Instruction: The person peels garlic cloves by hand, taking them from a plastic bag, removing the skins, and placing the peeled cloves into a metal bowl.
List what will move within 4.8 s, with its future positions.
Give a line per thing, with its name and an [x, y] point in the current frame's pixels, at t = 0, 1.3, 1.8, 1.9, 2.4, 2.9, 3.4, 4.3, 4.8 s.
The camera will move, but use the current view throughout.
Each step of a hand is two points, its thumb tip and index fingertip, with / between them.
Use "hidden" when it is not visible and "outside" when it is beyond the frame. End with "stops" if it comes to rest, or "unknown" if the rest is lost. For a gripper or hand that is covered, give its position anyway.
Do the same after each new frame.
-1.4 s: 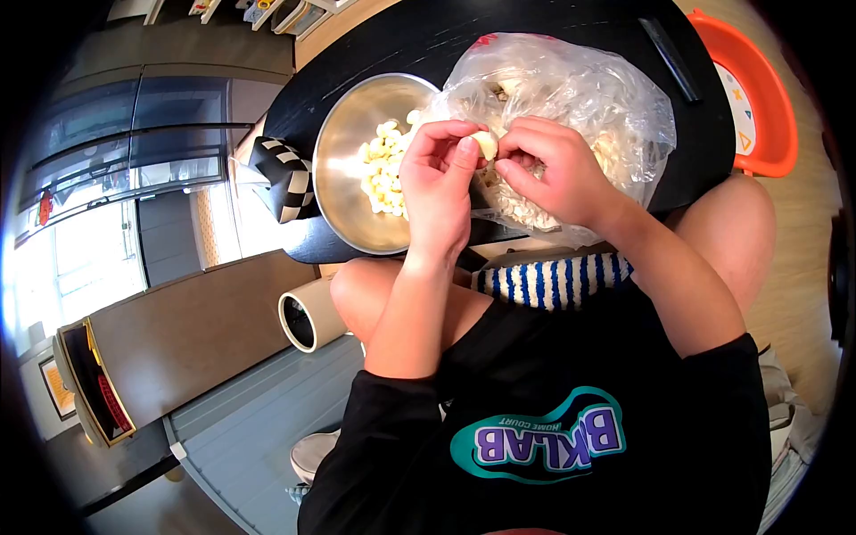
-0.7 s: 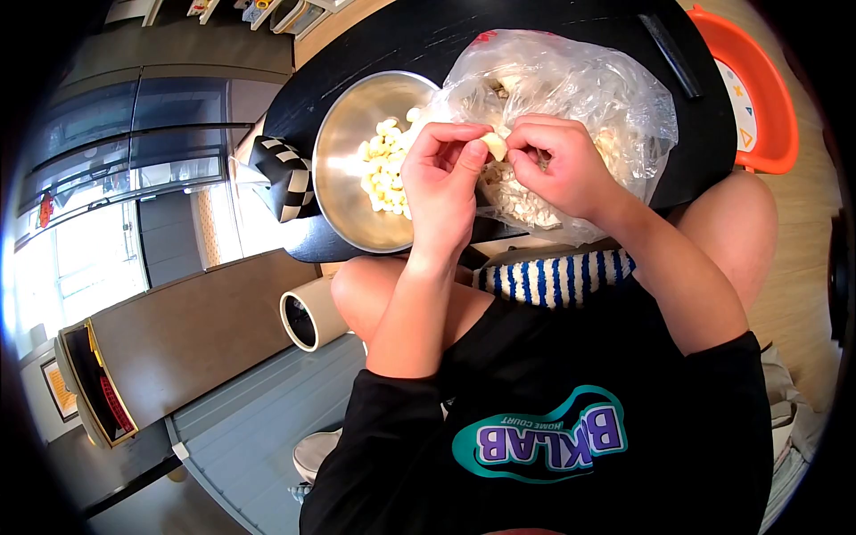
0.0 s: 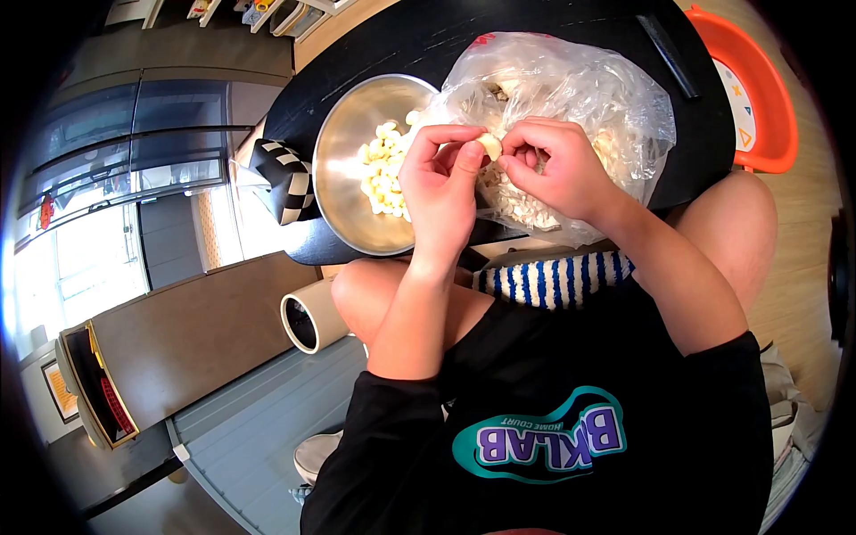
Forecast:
garlic clove: [490, 146] [493, 141] [480, 137] [475, 136] [455, 136] [437, 136] [443, 137] [445, 149] [382, 149]
left hand: [478, 143]/[472, 134] [492, 151]/[476, 127] [479, 145]/[464, 119] [472, 145]/[460, 115] [444, 142]/[443, 116] [402, 133]/[437, 124] [415, 130]/[437, 134] [407, 131]/[450, 146] [384, 148]/[373, 144]
right hand: [503, 165]/[508, 156] [505, 160]/[513, 166] [515, 162]/[522, 168] [515, 165]/[525, 166] [509, 160]/[527, 162] [518, 158]/[523, 161] [514, 155]/[526, 159] [540, 135]/[535, 162] [562, 126]/[549, 131]

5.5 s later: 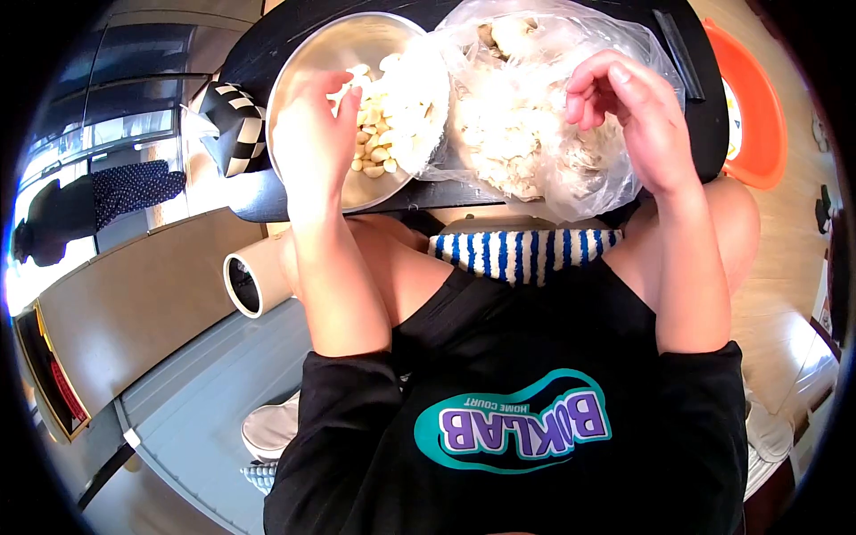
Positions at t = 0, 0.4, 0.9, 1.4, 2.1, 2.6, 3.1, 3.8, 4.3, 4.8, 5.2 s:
left hand: [356, 94]/[352, 86] [484, 108]/[486, 101] [576, 203]/[596, 185] [570, 205]/[586, 176] stops
right hand: [603, 73]/[575, 88] [615, 142]/[592, 139] [635, 138]/[622, 135] [629, 127]/[625, 121] [613, 117]/[600, 94] [611, 120]/[588, 93] [606, 117]/[593, 100] [600, 120]/[595, 107] [600, 122]/[601, 113] [598, 115]/[598, 110] [596, 106]/[599, 104]

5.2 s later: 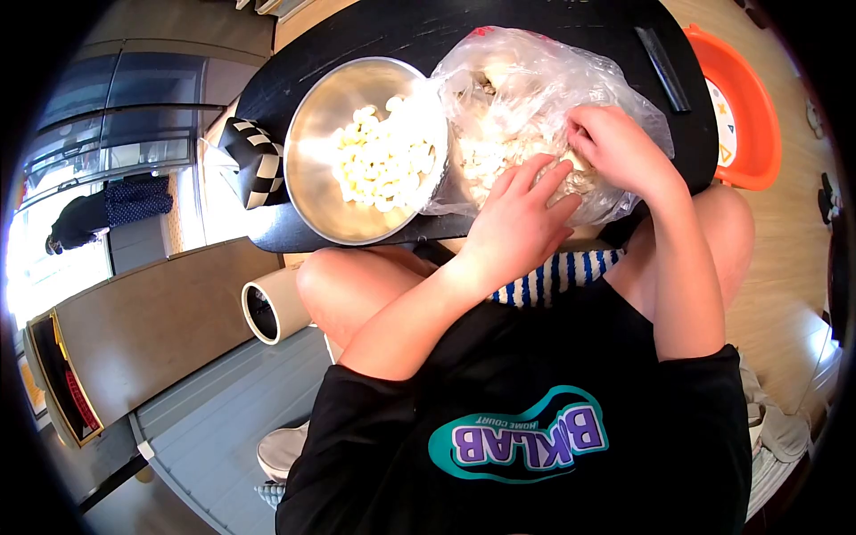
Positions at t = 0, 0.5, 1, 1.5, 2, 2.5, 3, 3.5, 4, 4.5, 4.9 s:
garlic clove: hidden [571, 142] [529, 153] [513, 145] [504, 140] [495, 144] [499, 141] [501, 143] [501, 144] [496, 144] [498, 155]
left hand: [562, 232]/[578, 202] [542, 198]/[545, 180] [523, 171]/[515, 159] [513, 152]/[503, 144] [496, 147]/[483, 137] [489, 150]/[478, 144] [491, 152]/[481, 144] [493, 154]/[483, 146] [493, 154]/[482, 145] [489, 154]/[479, 145] [501, 165]/[489, 152]
right hand: [581, 133]/[584, 131] [565, 154]/[558, 143] [529, 153]/[514, 159] [523, 143]/[510, 141] [774, 207]/[725, 49] [755, 326]/[737, 134] [746, 297]/[715, 148] [738, 284]/[699, 159] [735, 274]/[686, 169] [579, 139]/[563, 111] [520, 161]/[521, 150]

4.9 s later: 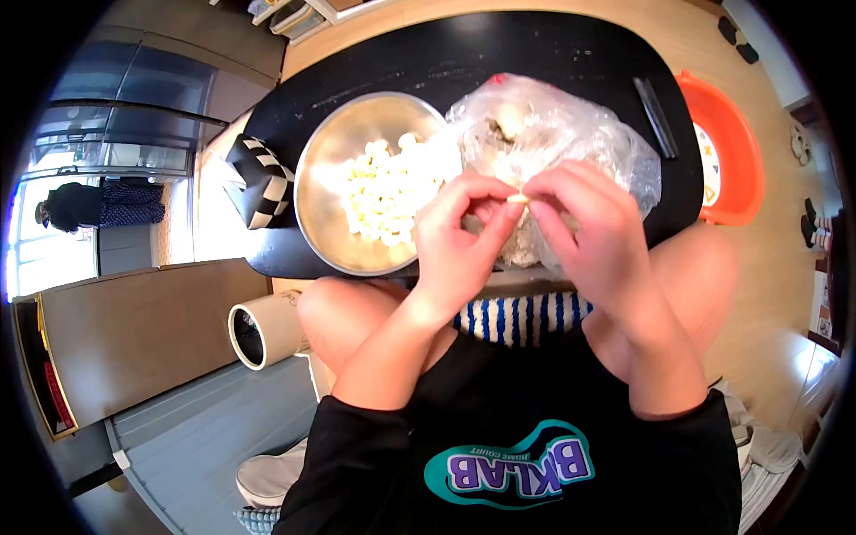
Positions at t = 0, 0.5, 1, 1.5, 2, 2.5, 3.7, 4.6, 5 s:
garlic clove: [518, 198] [520, 198] [528, 210] stops
left hand: [517, 206]/[508, 194] [518, 210]/[511, 192] [524, 214]/[521, 200] [530, 217]/[527, 201] [531, 218]/[525, 201] [530, 221]/[524, 200] [522, 212]/[523, 199] stops
right hand: [538, 204]/[541, 195] [540, 211]/[549, 207] [539, 218]/[547, 215] [544, 215]/[552, 212] [542, 214]/[548, 209] [541, 212]/[547, 208] [528, 205]/[528, 205] [528, 201]/[529, 203] [533, 211]/[539, 211]

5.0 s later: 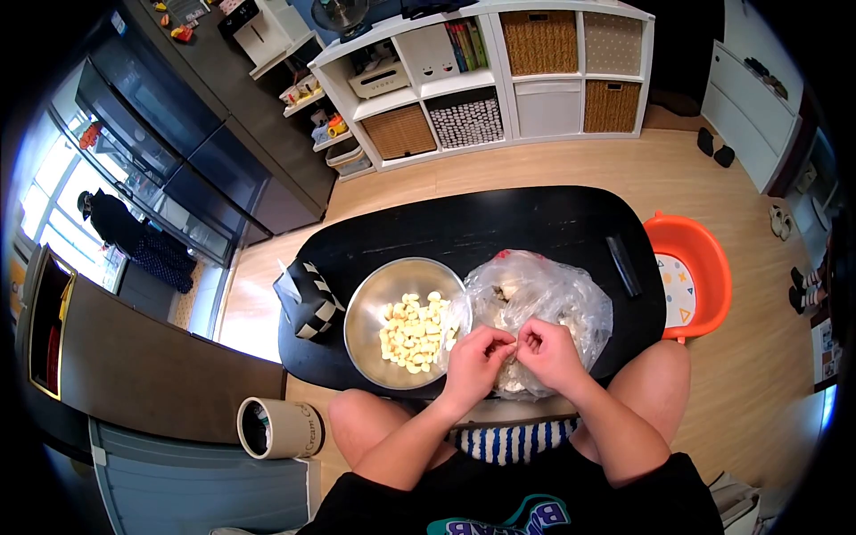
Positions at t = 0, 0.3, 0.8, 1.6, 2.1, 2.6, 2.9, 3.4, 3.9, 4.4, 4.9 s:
garlic clove: [515, 344] [515, 345] [512, 341] [506, 337] [509, 338] [511, 341] [509, 338] [512, 338] [509, 336] [507, 334] [437, 297]
left hand: [511, 348]/[507, 340] [511, 349]/[509, 342] [508, 345]/[509, 335] [504, 337]/[501, 334] [507, 339]/[502, 335] [508, 340]/[503, 337] [510, 342]/[504, 336] [512, 342]/[509, 336] [511, 340]/[511, 333] [506, 340]/[507, 332] [449, 308]/[446, 303]
right hand: [517, 346]/[521, 346] [517, 350]/[523, 347] [516, 342]/[519, 341] [511, 346]/[514, 347] [511, 346]/[514, 349] [514, 350]/[518, 350] [515, 349]/[520, 349] [517, 341]/[520, 341] [515, 338]/[512, 333] [517, 338]/[509, 327] [515, 337]/[509, 327]

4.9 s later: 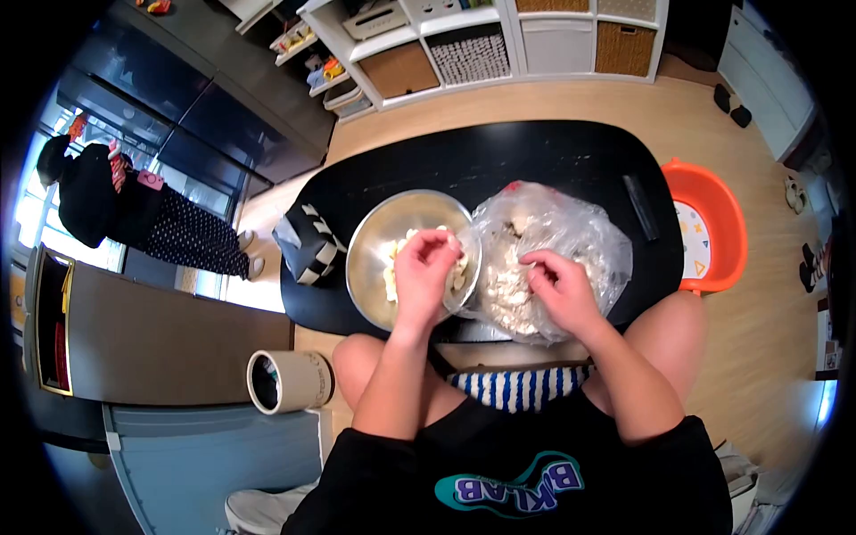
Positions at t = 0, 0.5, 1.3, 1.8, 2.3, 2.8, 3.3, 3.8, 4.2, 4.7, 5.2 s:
garlic clove: [443, 231] [418, 233] [419, 237] [415, 236] [414, 236] [478, 255] [517, 277] [519, 274] [521, 275] [522, 281] [528, 280]
left hand: [456, 243]/[452, 237] [412, 235]/[416, 228] [416, 239]/[416, 233] [412, 239]/[422, 232] [412, 238]/[419, 232] [483, 258]/[477, 242] [517, 282]/[511, 272] [521, 284]/[518, 269] [522, 285]/[519, 272] [522, 293]/[518, 285] [524, 285]/[523, 282]
right hand: [529, 276]/[521, 265] [532, 274]/[524, 264] [529, 275]/[520, 266] [527, 275]/[521, 266] [528, 275]/[520, 267] [527, 278]/[519, 270] [526, 281]/[522, 273] [528, 280]/[525, 274] [526, 281]/[524, 278] [524, 288]/[528, 291] [530, 288]/[535, 291]

